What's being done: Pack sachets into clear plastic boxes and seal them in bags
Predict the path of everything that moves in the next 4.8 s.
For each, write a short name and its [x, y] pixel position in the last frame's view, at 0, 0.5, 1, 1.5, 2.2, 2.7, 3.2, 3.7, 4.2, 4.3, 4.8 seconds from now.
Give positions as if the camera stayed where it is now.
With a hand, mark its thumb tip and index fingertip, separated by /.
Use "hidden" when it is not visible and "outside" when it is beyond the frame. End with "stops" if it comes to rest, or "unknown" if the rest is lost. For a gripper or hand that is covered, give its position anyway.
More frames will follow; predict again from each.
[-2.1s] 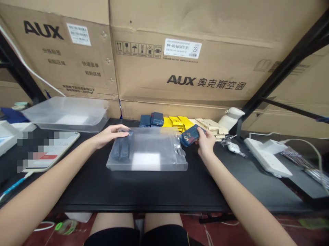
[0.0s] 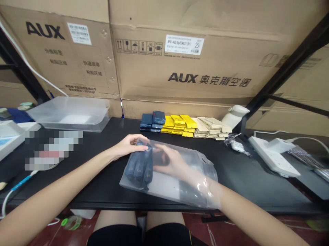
clear plastic box: [169, 174] [158, 155] [157, 157] [157, 157] [157, 157] [155, 154] [142, 141] [141, 142] [146, 145] [147, 145] [149, 145]
dark blue sachet: [149, 165] [143, 152] [143, 152] [143, 152] [143, 152] [140, 149] [128, 140] [127, 140] [132, 142] [133, 143] [135, 143]
dark blue sachet: [147, 118] [147, 118] [147, 118] [141, 116] [163, 146] [177, 132] [184, 134] [180, 136] [170, 143] [170, 143] [165, 143]
left hand: [149, 149]/[150, 144] [139, 139]/[139, 138] [146, 124]/[140, 127] [141, 116]/[137, 119] [150, 132]/[149, 137] [140, 137]/[140, 132] [128, 128]/[126, 122] [127, 127]/[125, 121] [125, 118]/[130, 121] [126, 121]/[131, 121] [130, 129]/[133, 124]
right hand: [152, 169]/[151, 148] [177, 138]/[177, 138] [189, 132]/[191, 131] [189, 131]/[191, 131] [174, 148]/[173, 131] [185, 131]/[186, 124] [189, 128]/[194, 126] [185, 131]/[193, 132] [178, 145]/[186, 138] [178, 146]/[182, 136] [173, 143]/[177, 142]

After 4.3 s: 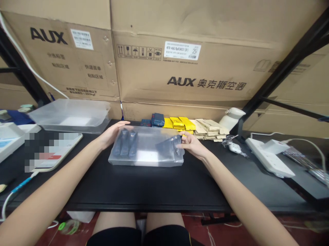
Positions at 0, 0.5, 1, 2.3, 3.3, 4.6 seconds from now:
clear plastic box: [147, 146] [149, 146] [148, 150] [156, 158] [168, 171] [160, 155]
dark blue sachet: [133, 144] [135, 144] [135, 149] [140, 155] [149, 162] hidden
dark blue sachet: [169, 145] [164, 144] [164, 152] [158, 160] [152, 162] [148, 150]
dark blue sachet: [146, 122] [146, 122] [146, 122] [146, 122] [146, 122] [141, 114]
left hand: [126, 123]/[131, 123] [130, 131]/[132, 126] [134, 135]/[135, 128] [140, 140]/[140, 131] [150, 147]/[151, 141] [132, 118]/[133, 123]
right hand: [177, 147]/[181, 138] [172, 145]/[176, 143] [172, 154]/[165, 140] [172, 151]/[166, 141] [158, 163]/[157, 162] [193, 141]/[195, 142]

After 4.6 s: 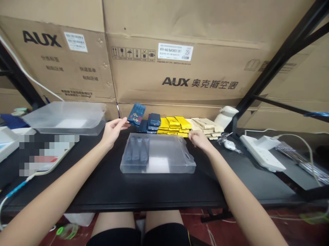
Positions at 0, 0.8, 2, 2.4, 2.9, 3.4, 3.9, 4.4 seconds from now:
clear plastic box: [157, 154] [157, 154] [147, 148] [146, 149] [147, 150] [147, 150] [148, 153] [153, 155]
dark blue sachet: [144, 150] [144, 150] [134, 146] [134, 147] [135, 148] [135, 148] [135, 150] [139, 153]
dark blue sachet: [136, 114] [179, 132] [180, 137] [170, 150] [168, 151] [165, 148] [165, 154] hidden
left hand: [127, 119]/[129, 123] [142, 136]/[140, 130] [132, 134]/[132, 130] [132, 135]/[132, 130] [133, 136]/[133, 131] [133, 135]/[133, 131] [134, 136]/[134, 133] [138, 139]/[138, 136]
right hand: [189, 139]/[190, 141] [184, 128]/[187, 128] [181, 132]/[187, 134] [178, 146]/[177, 143] [174, 148]/[174, 144] [174, 144]/[172, 140] [172, 147]/[170, 141] unknown

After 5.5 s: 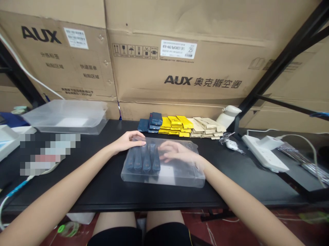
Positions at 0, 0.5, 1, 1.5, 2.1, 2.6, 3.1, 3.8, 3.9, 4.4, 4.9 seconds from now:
clear plastic box: [162, 163] [163, 163] [163, 163] [163, 163] [162, 163] [155, 157] [156, 158] [156, 158] [156, 158] [156, 156] [151, 151]
dark blue sachet: [147, 158] [146, 158] [146, 158] [146, 158] [146, 158] [146, 158] [146, 158] [146, 158] [146, 158] [141, 154] [137, 150]
dark blue sachet: [155, 158] [154, 158] [154, 158] [154, 158] [154, 158] [154, 158] [154, 158] [154, 158] [154, 158] [150, 154] [145, 148]
dark blue sachet: [143, 124] [143, 124] [143, 124] [143, 124] [125, 120] [139, 136] [144, 143] [159, 142] [158, 142] [188, 136] [189, 132]
left hand: [146, 144]/[145, 140] [135, 132]/[137, 131] [135, 137]/[140, 131] [134, 137]/[140, 131] [129, 126]/[129, 112] [141, 129]/[141, 120] [144, 133]/[146, 128] [150, 146]/[148, 138] [149, 146]/[148, 140] [143, 140]/[142, 134] [138, 137]/[136, 135]
right hand: [164, 156]/[159, 149] [166, 161]/[157, 152] [166, 161]/[157, 152] [166, 161]/[158, 156] [166, 160]/[157, 153] [159, 150]/[151, 148] [184, 135]/[187, 140] [167, 151]/[166, 141] [168, 151]/[167, 143] [191, 125]/[191, 127] [191, 125]/[194, 127]

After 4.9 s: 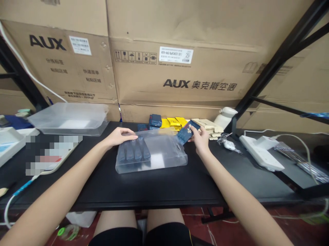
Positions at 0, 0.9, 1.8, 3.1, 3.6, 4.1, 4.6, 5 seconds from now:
clear plastic box: [151, 152] [150, 152] [151, 152] [160, 161] stops
dark blue sachet: [138, 150] [137, 150] [137, 150] [145, 158] [146, 161] [144, 157] stops
dark blue sachet: [145, 148] [146, 148] [145, 149] [153, 158] [154, 160] hidden hidden hidden
dark blue sachet: [188, 133] [173, 146] [162, 148] [162, 160] [157, 161] [153, 157] stops
left hand: [138, 138]/[137, 136] [138, 138]/[136, 137] [138, 138]/[136, 137] [146, 144]/[145, 143] [149, 145]/[147, 142] [140, 129]/[141, 129] [140, 129]/[141, 134] [135, 132]/[131, 134]
right hand: [189, 126]/[192, 127] [175, 138]/[180, 139] [176, 139]/[173, 137] [165, 150]/[162, 147] [166, 149]/[158, 148] [168, 147]/[159, 145] [168, 150]/[158, 149] [170, 150]/[163, 152]

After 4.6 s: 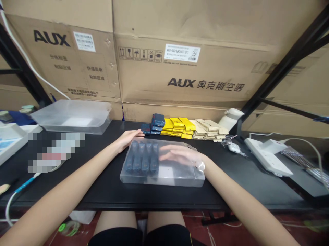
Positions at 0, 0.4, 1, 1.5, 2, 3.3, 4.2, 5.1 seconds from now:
clear plastic box: [161, 163] [163, 163] [171, 160] [159, 162] [157, 163] [149, 158] [145, 156] [144, 156]
dark blue sachet: [145, 158] [147, 158] [156, 157] [144, 159] [143, 160] [134, 154] [131, 153] [131, 153]
dark blue sachet: [154, 158] [157, 158] [164, 156] [153, 158] [153, 158] [144, 153] [140, 152] [139, 152]
dark blue sachet: [145, 128] [142, 132] [137, 124] [162, 131] [162, 135] [192, 142] [180, 150] [161, 158]
left hand: [142, 129]/[143, 133] [137, 132]/[134, 134] [129, 127]/[126, 129] [148, 133]/[141, 132] [149, 136]/[143, 134] [137, 141]/[139, 138] [134, 140]/[136, 137] [134, 140]/[136, 137]
right hand: [171, 151]/[160, 149] [173, 151]/[166, 153] [184, 153]/[179, 157] [173, 150]/[166, 147] [186, 155]/[181, 158] [191, 129]/[192, 132] [180, 141]/[181, 139] [173, 155]/[172, 156]

